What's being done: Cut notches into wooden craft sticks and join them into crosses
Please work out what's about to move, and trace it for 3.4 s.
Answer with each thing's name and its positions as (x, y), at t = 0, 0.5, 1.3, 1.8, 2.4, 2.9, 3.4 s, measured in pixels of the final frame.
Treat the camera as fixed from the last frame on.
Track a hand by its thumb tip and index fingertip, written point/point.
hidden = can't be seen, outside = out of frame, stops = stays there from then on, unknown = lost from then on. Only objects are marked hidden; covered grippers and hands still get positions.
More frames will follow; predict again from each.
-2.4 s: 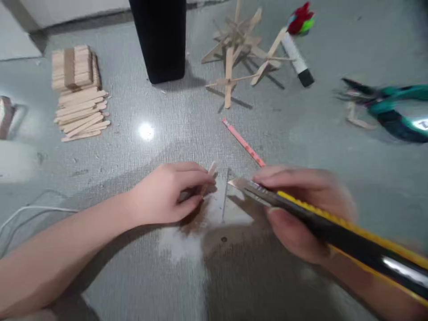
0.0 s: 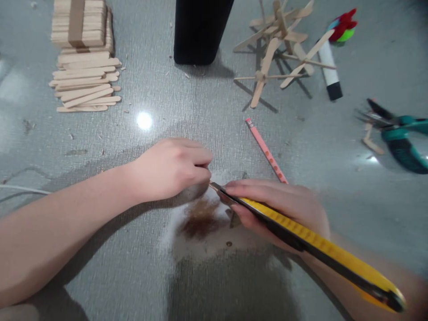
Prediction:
yellow and black utility knife: (301, 239) (314, 252) (332, 236) (333, 233) (331, 227) (354, 229) (379, 233)
wooden craft stick: (211, 185) (213, 186) (216, 191) (212, 196) (208, 207) (210, 202) (211, 198)
left hand: (205, 172)/(198, 181) (199, 174)/(202, 183) (207, 173)/(200, 180) (204, 177)/(205, 185) (212, 190)/(211, 196) (215, 207)/(217, 208) (188, 201)/(192, 212)
right hand: (234, 204)/(224, 197) (234, 207)/(220, 204) (253, 203)/(242, 198) (250, 204)/(242, 200) (266, 209)/(256, 206) unknown

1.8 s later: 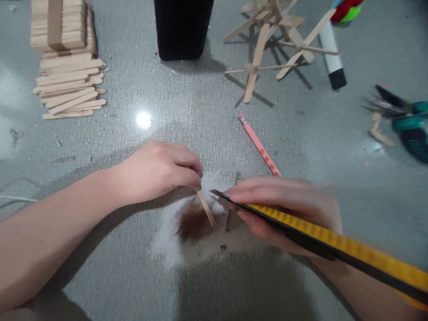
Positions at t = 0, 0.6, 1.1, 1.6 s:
yellow and black utility knife: (324, 243) (322, 236) (347, 239) (375, 243)
wooden craft stick: (203, 200) (200, 211) (201, 206) (203, 202)
left hand: (194, 181)/(197, 188) (202, 194)/(203, 199) (206, 211)/(209, 212) (179, 206)/(183, 217)
right hand: (240, 209)/(230, 207) (257, 213)/(244, 212) unknown

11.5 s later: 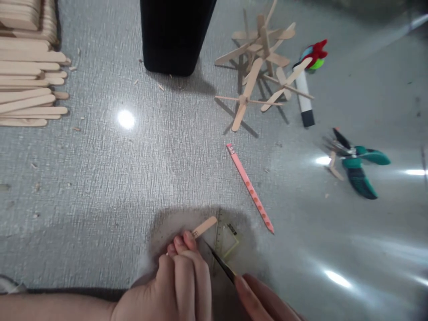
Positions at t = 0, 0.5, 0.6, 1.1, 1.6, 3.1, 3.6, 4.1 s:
wooden craft stick: (196, 233) (196, 235) (195, 234) (189, 240) (183, 245) (187, 240) (186, 238) (188, 235)
left hand: (175, 244)/(189, 239) (191, 270)/(194, 246) (193, 276)/(196, 249) (192, 250)/(215, 231) (187, 257)/(206, 233) (188, 250)/(211, 228) stops

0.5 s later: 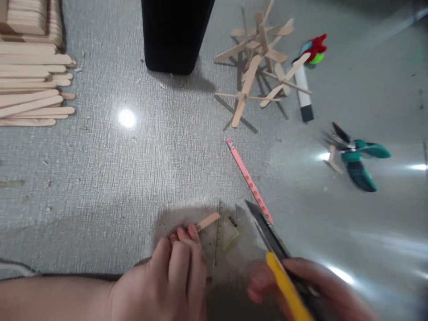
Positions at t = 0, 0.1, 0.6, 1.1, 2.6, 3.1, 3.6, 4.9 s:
yellow and black utility knife: hidden hidden (287, 304) outside outside outside stops
wooden craft stick: (199, 227) (198, 226) (192, 231) (186, 236) (190, 232) (189, 231) (191, 228) (191, 228)
left hand: (194, 259)/(197, 237) (196, 263)/(199, 240) (195, 241)/(216, 223) (190, 247)/(209, 225) (191, 241)/(213, 221) (190, 243)/(214, 220) (192, 243)/(215, 219) (192, 239)/(214, 218)

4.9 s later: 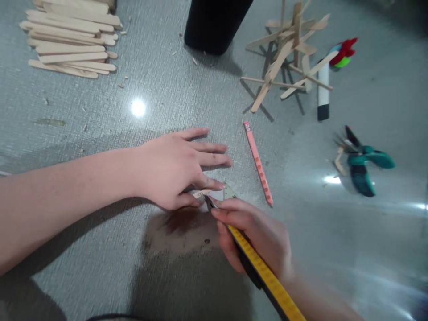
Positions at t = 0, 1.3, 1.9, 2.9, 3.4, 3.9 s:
yellow and black utility knife: (255, 263) (255, 263) (271, 272) (265, 270) (309, 279) (259, 243)
wooden craft stick: (198, 194) (196, 190) (194, 186) (196, 185) (200, 183) (211, 180)
left hand: (198, 201)/(220, 189) (198, 200)/(218, 189) (194, 198)/(214, 183) (194, 198)/(215, 185) (195, 198)/(199, 182) (183, 187)/(182, 193)
right hand: (218, 219)/(213, 230) (216, 218)/(206, 219) (228, 222)/(221, 217) (221, 214)/(212, 215) (250, 225)/(253, 214) (230, 211)/(232, 212)

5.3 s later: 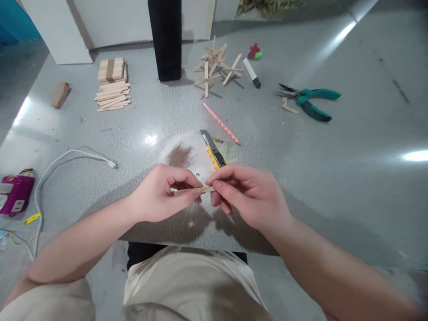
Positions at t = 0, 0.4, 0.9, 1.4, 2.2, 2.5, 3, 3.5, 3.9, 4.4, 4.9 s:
yellow and black utility knife: (215, 156) (215, 156) (215, 156) (215, 156) (216, 155) (233, 151) (213, 179) (207, 179) (204, 179) (198, 176) (196, 177)
wooden craft stick: (201, 190) (200, 185) (198, 182) (197, 179) (177, 158) (177, 155) (177, 157) (176, 154) (177, 154) stops
left hand: (201, 195)/(201, 200) (200, 190)/(199, 195) (194, 185)/(199, 188) (189, 185)/(193, 188) (175, 161)/(170, 159) (175, 161)/(168, 161) (170, 163)/(169, 166) (170, 162)/(170, 166) (172, 164)/(171, 165) stops
right hand: (208, 185)/(209, 190) (207, 180)/(205, 185) (212, 186)/(202, 186) (215, 183)/(204, 185) (216, 164)/(217, 145) (220, 158)/(227, 134) (201, 188)/(201, 175) (195, 166)/(193, 163) (194, 166)/(187, 157) (189, 167)/(177, 156) (188, 168)/(177, 157)

